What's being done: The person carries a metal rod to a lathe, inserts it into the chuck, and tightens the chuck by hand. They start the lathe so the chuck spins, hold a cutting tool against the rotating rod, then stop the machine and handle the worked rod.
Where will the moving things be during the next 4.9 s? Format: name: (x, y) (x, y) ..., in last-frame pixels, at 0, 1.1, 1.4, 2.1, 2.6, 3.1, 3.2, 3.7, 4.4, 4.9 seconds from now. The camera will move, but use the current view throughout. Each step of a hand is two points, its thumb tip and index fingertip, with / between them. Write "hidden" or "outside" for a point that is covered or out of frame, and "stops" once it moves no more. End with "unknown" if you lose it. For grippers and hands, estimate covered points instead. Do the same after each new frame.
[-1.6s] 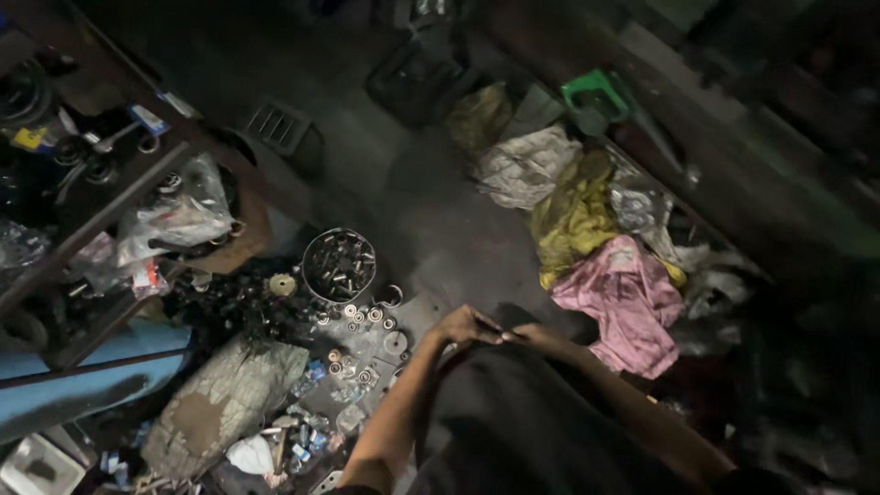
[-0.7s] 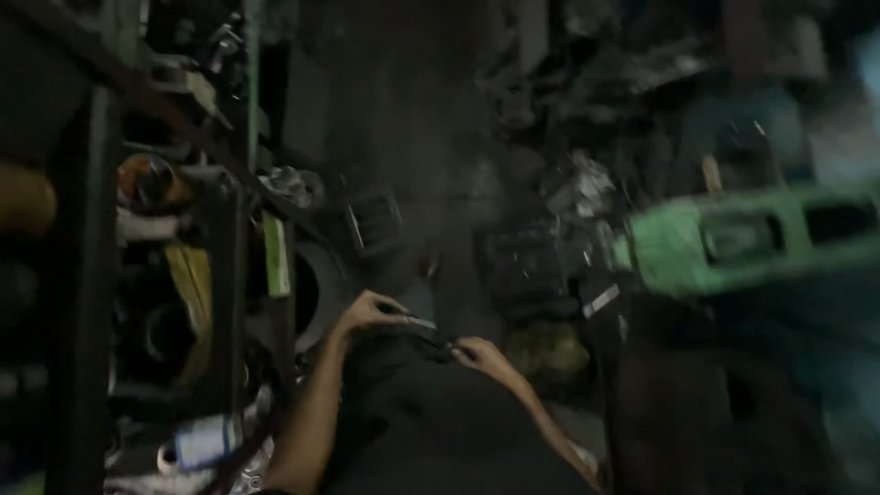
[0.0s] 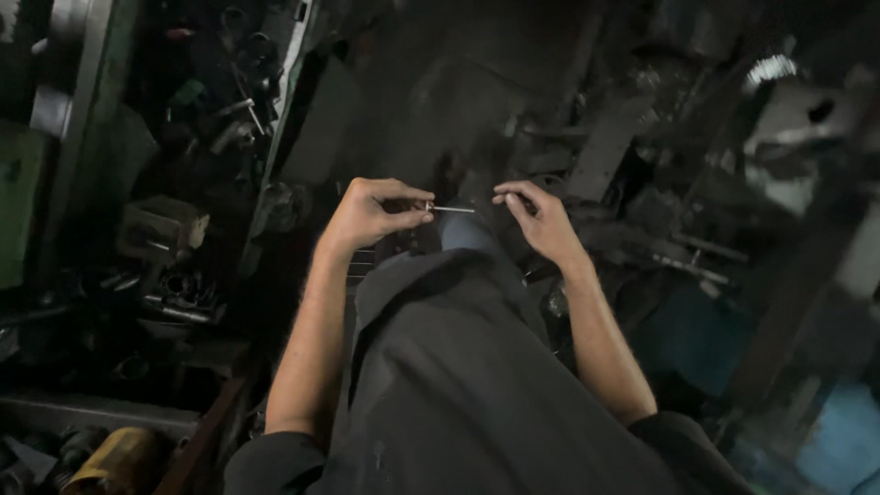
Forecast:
small cylindrical metal workpiece: (506, 197) outside (242, 28) outside outside outside outside outside outside outside
left hand: (427, 219)/(431, 192) (252, 115)/(256, 113) (265, 119)/(260, 117) outside outside outside outside outside outside outside
right hand: (505, 199)/(497, 188) outside (251, 25)/(229, 18) outside outside outside outside outside outside outside

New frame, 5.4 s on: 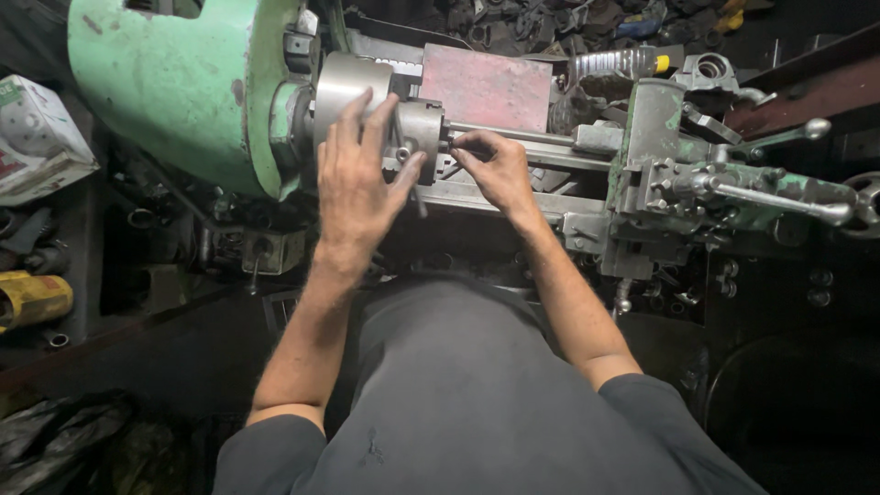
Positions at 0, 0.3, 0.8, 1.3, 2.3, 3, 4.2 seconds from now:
left hand: (420, 157)/(394, 96) (410, 184)/(447, 159) (397, 179)/(418, 154) (423, 176)/(431, 153) (419, 175)/(426, 179) (406, 180)/(425, 181) (424, 186)/(433, 163)
right hand: (455, 154)/(457, 142) (455, 150)/(467, 145) (475, 169)/(484, 133) (457, 157)/(456, 144) (459, 159)/(459, 146) (467, 166)/(481, 134) (479, 197)/(475, 189)

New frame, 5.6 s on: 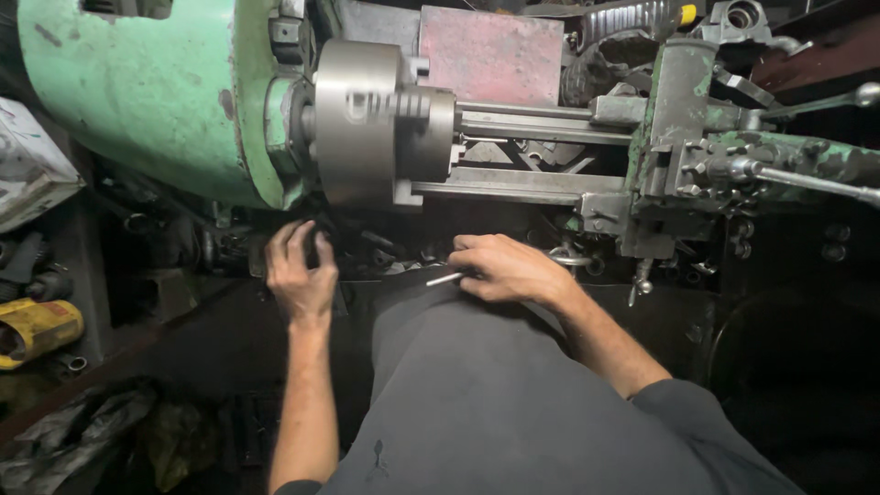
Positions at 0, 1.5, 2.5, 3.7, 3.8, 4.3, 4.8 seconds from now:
T-handle chuck key: (455, 276) (540, 140) (516, 141) (554, 134) (551, 135) (543, 137) (535, 136)
left hand: (319, 236)/(304, 223) (346, 211)/(321, 198) (306, 255)/(243, 234) (323, 175)/(307, 141) (330, 149)/(312, 113) (320, 65)/(303, 63) (351, 208)/(334, 213)
right hand: (466, 284)/(456, 268) (541, 161)/(548, 140) (522, 154)/(519, 131) (554, 149)/(558, 132) (553, 153)/(556, 134) (544, 154)/(547, 134) (536, 154)/(538, 133)

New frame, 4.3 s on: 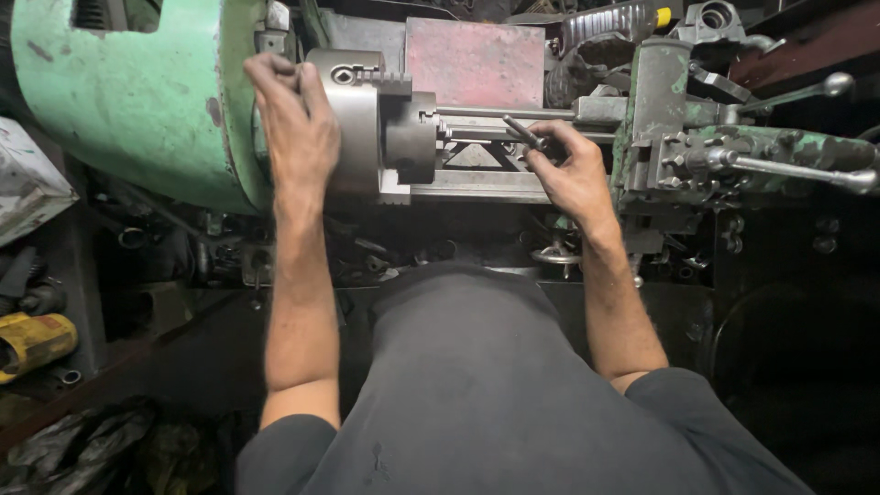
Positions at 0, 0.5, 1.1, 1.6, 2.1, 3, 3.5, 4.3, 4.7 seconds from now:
T-handle chuck key: (525, 135) (518, 134) (534, 84) (515, 116) (512, 121) (533, 129) (519, 128) (519, 137) (525, 130)
left hand: (306, 72)/(290, 70) (343, 212)/(325, 217) (337, 209)/(319, 191) (300, 268)/(230, 246) (298, 248)/(230, 247) (288, 207)/(287, 192) (331, 217)/(322, 204) (314, 67)/(311, 44) (348, 201)/(341, 192)
right hand: (527, 152)/(530, 132) (520, 151)/(521, 131) (529, 104)/(531, 87) (515, 132)/(515, 112) (509, 138)/(512, 120) (533, 147)/(535, 130) (519, 146)/(522, 129) (518, 152)/(523, 136) (523, 148)/(527, 130)

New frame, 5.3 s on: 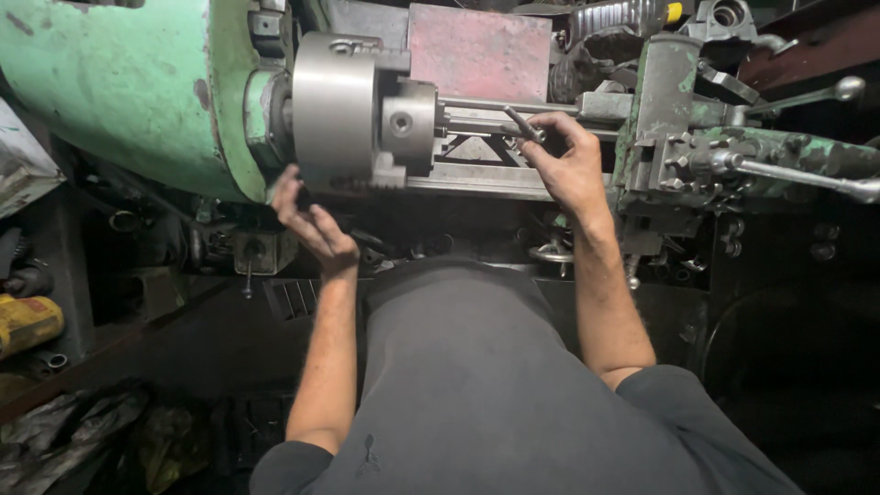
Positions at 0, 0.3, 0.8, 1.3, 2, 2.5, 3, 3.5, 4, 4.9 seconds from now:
T-handle chuck key: (525, 127) (520, 132) (523, 131) (523, 139) (527, 144) (515, 150) (526, 151) (523, 151) (542, 95) (535, 131)
left hand: (321, 205)/(295, 180) (304, 100)/(298, 64) (341, 186)/(324, 187) (285, 237)/(234, 216) (288, 243)/(233, 238) (337, 179)/(327, 135) (308, 93)/(269, 48) (319, 145)/(282, 108) (282, 232)/(277, 219) (339, 190)/(329, 184)
right hand: (520, 144)/(526, 127) (518, 149)/(524, 132) (523, 149)/(527, 131) (520, 155)/(527, 137) (525, 161)/(529, 143) (515, 168)/(519, 151) (523, 170)/(529, 153) (519, 171)/(527, 154) (535, 115)/(546, 99) (528, 147)/(536, 132)

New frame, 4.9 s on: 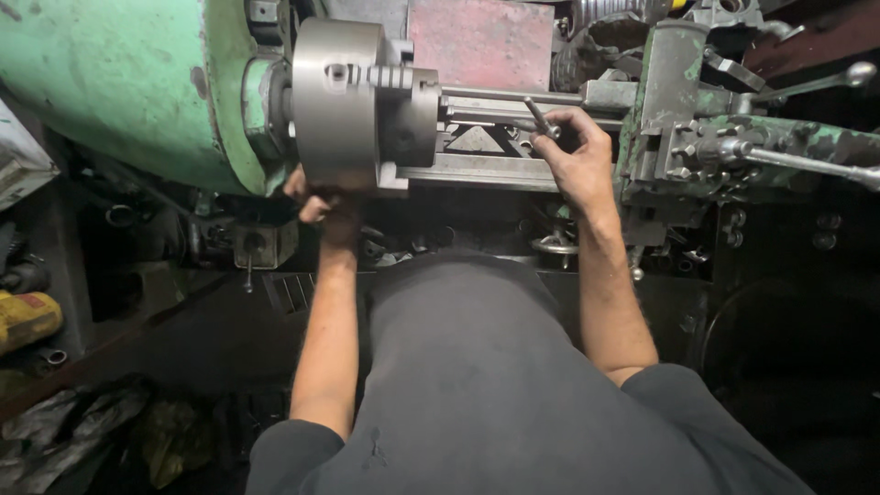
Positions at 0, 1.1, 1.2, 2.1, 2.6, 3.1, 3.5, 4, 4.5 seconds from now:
T-handle chuck key: (540, 120) (526, 118) (529, 119) (523, 109) (505, 109) (507, 120) (509, 123) (540, 102) (558, 117)
left hand: (342, 181)/(331, 175) (308, 13)/(303, 1) (313, 27)/(286, 9) (337, 190)/(309, 179) (311, 236)/(283, 216) (290, 249)/(231, 228) (289, 251)/(228, 231) (286, 252)/(216, 234) (292, 242)/(228, 227)
right hand: (534, 136)/(542, 120) (519, 134)/(528, 119) (521, 134)/(530, 119) (520, 128)/(526, 110) (509, 124)/(510, 104) (509, 128)/(510, 105) (507, 130)/(509, 112) (537, 116)/(543, 98) (547, 125)/(558, 108)

